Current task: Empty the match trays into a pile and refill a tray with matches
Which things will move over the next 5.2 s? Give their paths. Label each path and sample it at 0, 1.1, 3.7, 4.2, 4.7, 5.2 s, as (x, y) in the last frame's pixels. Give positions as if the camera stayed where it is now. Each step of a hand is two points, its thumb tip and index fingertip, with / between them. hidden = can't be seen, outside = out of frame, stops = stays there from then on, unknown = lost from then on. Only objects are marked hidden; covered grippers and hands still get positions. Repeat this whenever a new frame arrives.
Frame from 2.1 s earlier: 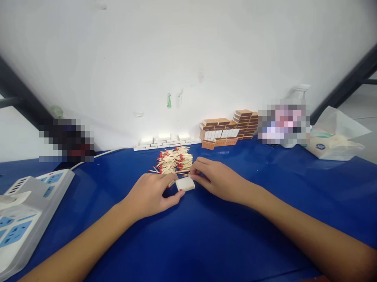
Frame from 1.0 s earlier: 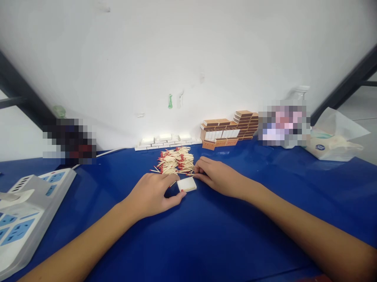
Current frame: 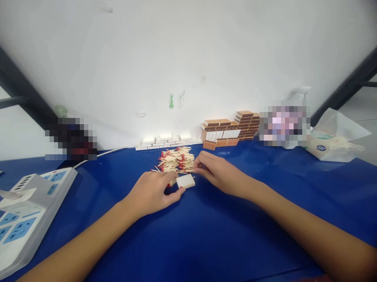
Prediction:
right hand: (196, 169)/(198, 171) (195, 173)/(199, 177) (194, 181)/(195, 184) (191, 189)/(193, 188) (195, 188)/(196, 189) (199, 171)/(199, 168)

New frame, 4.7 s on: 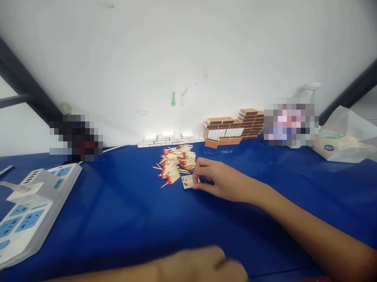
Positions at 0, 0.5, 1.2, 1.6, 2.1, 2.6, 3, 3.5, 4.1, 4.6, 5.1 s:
left hand: (241, 276)/(245, 274) (192, 195)/(185, 176) (183, 184)/(179, 178) (183, 184)/(181, 178) (182, 183)/(181, 177) (184, 183)/(179, 180) (183, 184)/(182, 179) (184, 184)/(184, 178) (185, 186)/(184, 180) stops
right hand: (196, 186)/(197, 187) (200, 169)/(200, 166) (201, 165)/(204, 168) (200, 163)/(202, 165) (200, 161)/(202, 163) (192, 168)/(195, 172) (193, 176)/(196, 179) (197, 179)/(197, 181) (195, 180)/(193, 182) stops

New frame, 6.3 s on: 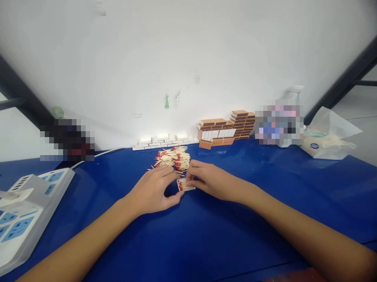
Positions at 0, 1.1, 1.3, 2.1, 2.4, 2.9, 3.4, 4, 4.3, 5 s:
right hand: (189, 182)/(190, 184) (188, 170)/(189, 166) (185, 168)/(186, 166) (188, 165)/(190, 165) (191, 166)/(193, 168) (189, 180)/(189, 182) (187, 180)/(188, 183) (187, 180)/(188, 181) (188, 180)/(189, 181) (197, 166)/(200, 168)

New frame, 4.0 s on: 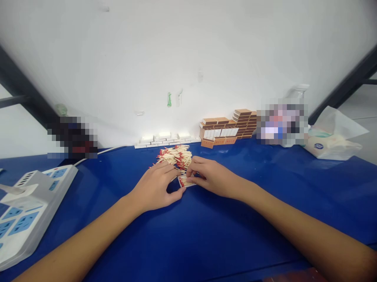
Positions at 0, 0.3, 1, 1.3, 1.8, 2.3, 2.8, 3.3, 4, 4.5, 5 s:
left hand: (183, 186)/(182, 179) (183, 186)/(181, 180) (186, 190)/(182, 184) (187, 192)/(183, 186) (184, 186)/(181, 180) stops
right hand: (189, 179)/(190, 180) (190, 178)/(191, 179) (199, 165)/(202, 167) (193, 171)/(198, 170) (195, 166)/(198, 169) (194, 178)/(193, 179) (194, 161)/(187, 160) (192, 161)/(192, 164) (197, 163)/(196, 165) (198, 176)/(196, 178) (198, 178)/(196, 181)

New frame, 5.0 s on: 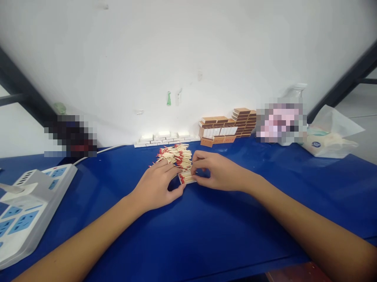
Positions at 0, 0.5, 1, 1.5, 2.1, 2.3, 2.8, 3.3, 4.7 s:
right hand: (198, 177)/(195, 179) (194, 176)/(193, 178) (192, 177)/(190, 179) (191, 176)/(191, 178) (194, 167)/(194, 167) (194, 168)/(196, 169) (194, 167)/(197, 169) (197, 162)/(197, 166) (194, 174)/(191, 176)

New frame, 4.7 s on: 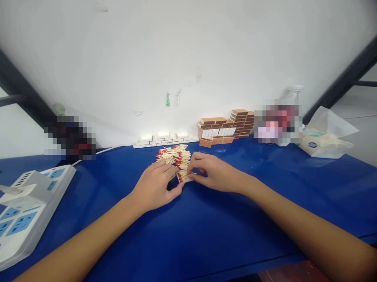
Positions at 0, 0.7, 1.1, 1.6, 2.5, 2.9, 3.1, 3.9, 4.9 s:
right hand: (193, 174)/(190, 176) (194, 168)/(193, 171) (194, 169)/(194, 171) (191, 169)/(193, 171) (193, 167)/(196, 170) (193, 167)/(195, 171) (194, 167)/(196, 170) (193, 163)/(195, 166) (189, 172)/(190, 175)

